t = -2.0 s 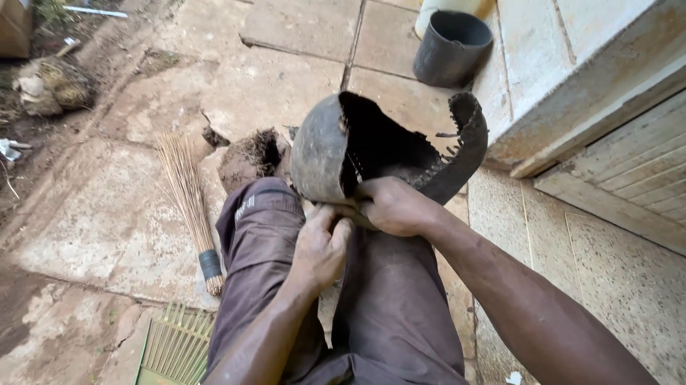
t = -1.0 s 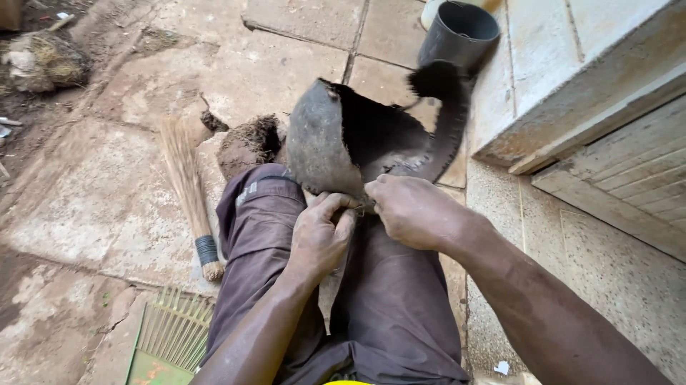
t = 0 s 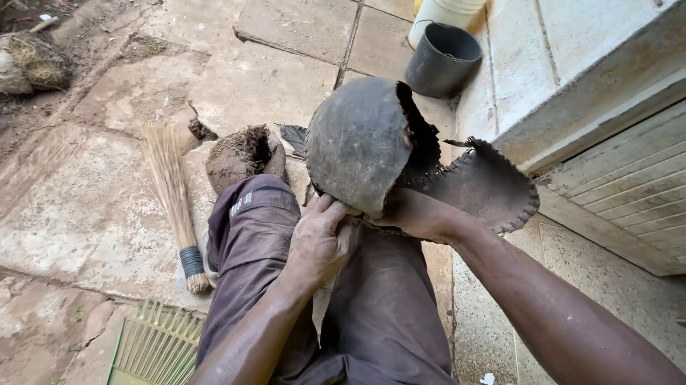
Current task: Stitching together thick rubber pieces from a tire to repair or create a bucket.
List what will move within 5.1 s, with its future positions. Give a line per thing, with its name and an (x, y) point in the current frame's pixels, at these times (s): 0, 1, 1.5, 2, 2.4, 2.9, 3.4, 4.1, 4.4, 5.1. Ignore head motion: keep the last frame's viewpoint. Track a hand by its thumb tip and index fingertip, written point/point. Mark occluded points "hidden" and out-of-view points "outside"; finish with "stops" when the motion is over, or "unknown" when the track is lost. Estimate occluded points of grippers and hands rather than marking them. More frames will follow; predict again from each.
stitched black tire-rubber bucket: (402, 155) (394, 161) (391, 167) (369, 170) (406, 143) (389, 148) (397, 161) (393, 159) (396, 164) (402, 164)
left hand: (351, 221)/(362, 214) (348, 223)/(356, 212) (348, 207)/(315, 162) (303, 178)/(291, 165) (352, 184)/(339, 173) (366, 233)/(375, 232) (368, 253)/(372, 248) (370, 245)/(371, 235) (370, 247)/(370, 239) (373, 240)/(372, 240)
right hand: (373, 216)/(372, 216) (380, 214)/(372, 204) (371, 253)/(363, 240) (381, 238)/(372, 227) (396, 208)/(381, 207) (389, 220)/(375, 213) (374, 235)/(382, 242) (387, 241)/(383, 245) (378, 239)/(391, 246) (401, 241)/(392, 219)

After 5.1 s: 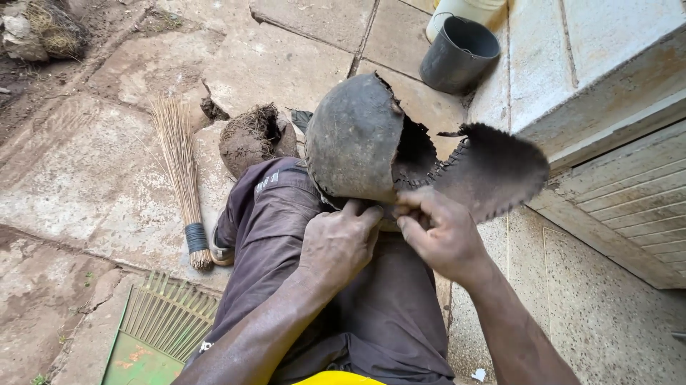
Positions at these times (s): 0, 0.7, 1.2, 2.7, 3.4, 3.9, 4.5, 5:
stitched black tire-rubber bucket: (407, 148) (357, 148) (352, 155) (349, 147) (340, 146) (346, 141) (352, 148) (356, 149)
left hand: (375, 222)/(374, 222) (385, 218)/(383, 214) (385, 219)/(392, 199) (389, 202)/(388, 195) (362, 211)/(357, 204) (368, 205)/(375, 194) (386, 209)/(390, 204) (380, 209)/(385, 215)
right hand: (403, 224)/(394, 202) (398, 231)/(394, 230) (408, 227)/(402, 225) (394, 223)/(406, 217) (378, 226)/(396, 207) (381, 226)/(396, 218) (405, 219)/(401, 226) (407, 219)/(408, 204)

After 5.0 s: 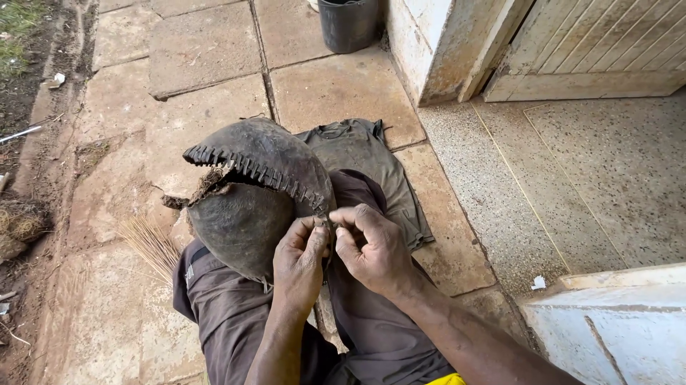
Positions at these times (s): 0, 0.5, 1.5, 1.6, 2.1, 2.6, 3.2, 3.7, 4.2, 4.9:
left hand: (319, 228)/(330, 229) (315, 229)/(325, 232) (323, 233)/(331, 233) (315, 232)/(325, 230) (317, 236)/(325, 235) (297, 254)/(307, 254) (341, 269)/(348, 253) (317, 237)/(320, 226) (323, 240)/(322, 226) (315, 235)/(316, 233)
right hand: (341, 227)/(332, 215) (338, 229)/(340, 228) (338, 229)/(338, 232) (334, 235)/(334, 227) (328, 250)/(335, 232) (337, 242)/(340, 223) (341, 243)/(334, 226) (339, 226)/(337, 227) (337, 232)/(338, 233) (333, 234)/(337, 229)

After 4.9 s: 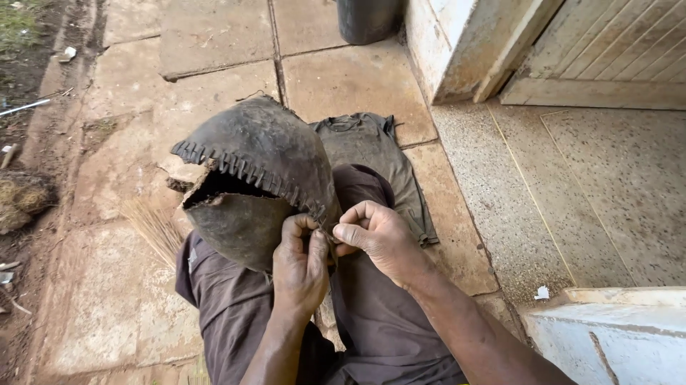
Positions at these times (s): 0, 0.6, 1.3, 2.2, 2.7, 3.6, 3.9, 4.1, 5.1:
left hand: (318, 230)/(319, 228) (327, 239)/(325, 229) (321, 232)/(324, 225) (323, 232)/(325, 223) (323, 231)/(332, 227) (314, 231)/(325, 232) (302, 229)/(316, 234) (322, 234)/(328, 236) (325, 232)/(328, 228)
right hand: (337, 230)/(341, 226) (353, 228)/(340, 228) (349, 229)/(343, 225) (349, 232)/(350, 234) (341, 236)/(339, 233) (339, 238)/(341, 238) (336, 232)/(339, 235) (331, 228)/(337, 237) (330, 247)/(340, 228)

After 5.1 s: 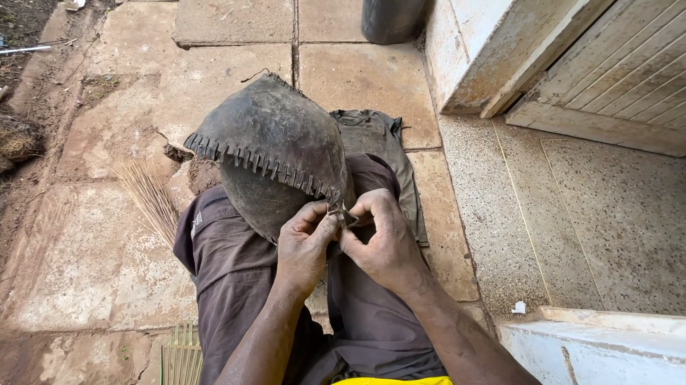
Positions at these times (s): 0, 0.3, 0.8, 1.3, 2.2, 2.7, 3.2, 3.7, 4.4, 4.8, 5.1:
left hand: (336, 215)/(340, 212) (332, 216)/(338, 218) (333, 222)/(335, 219) (324, 226)/(324, 224) (327, 230)/(328, 224) (327, 228)/(322, 223) (321, 222)/(319, 214) (320, 222)/(318, 216) (311, 211)/(314, 215) (325, 216)/(325, 213) (316, 224)/(314, 224)
right hand: (341, 230)/(354, 213) (352, 226)/(357, 222) (355, 216)/(350, 210) (347, 219)/(348, 221) (346, 236)/(352, 202) (345, 230)/(351, 203) (339, 229)/(344, 202) (346, 212)/(346, 217) (354, 211)/(351, 210) (354, 208)/(343, 201) (348, 226)/(349, 188)

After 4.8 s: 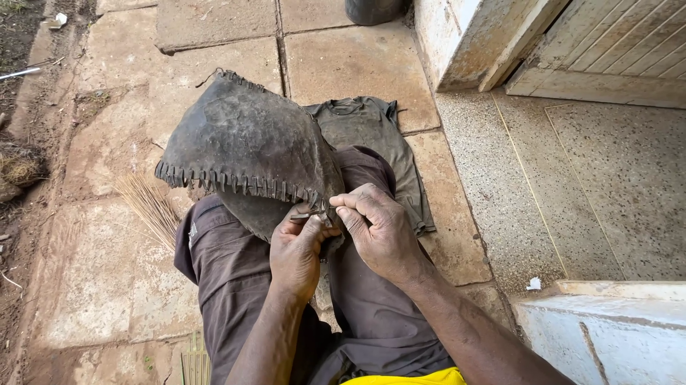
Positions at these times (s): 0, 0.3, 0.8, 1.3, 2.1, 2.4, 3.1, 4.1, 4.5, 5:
stitched black tire-rubber bucket: (252, 153) (250, 152) (254, 157) (249, 170) (259, 229) (227, 250) (251, 233) (260, 232) stops
left hand: (317, 216)/(317, 213) (306, 226)/(304, 226) (329, 259)/(347, 241) (330, 214)/(327, 203) (306, 253)/(308, 241) (323, 263)/(321, 246) (327, 252)/(323, 236) (322, 258)/(321, 265) (321, 264)/(315, 248) (328, 259)/(323, 239)
right hand: (343, 206)/(331, 200) (339, 225)/(336, 186) (325, 232)/(331, 219) (349, 211)/(337, 200) (325, 240)/(321, 238) (356, 242)/(346, 233) (352, 234)/(347, 237) (345, 241)/(343, 242) (340, 247)/(339, 252) (333, 247)/(332, 251)

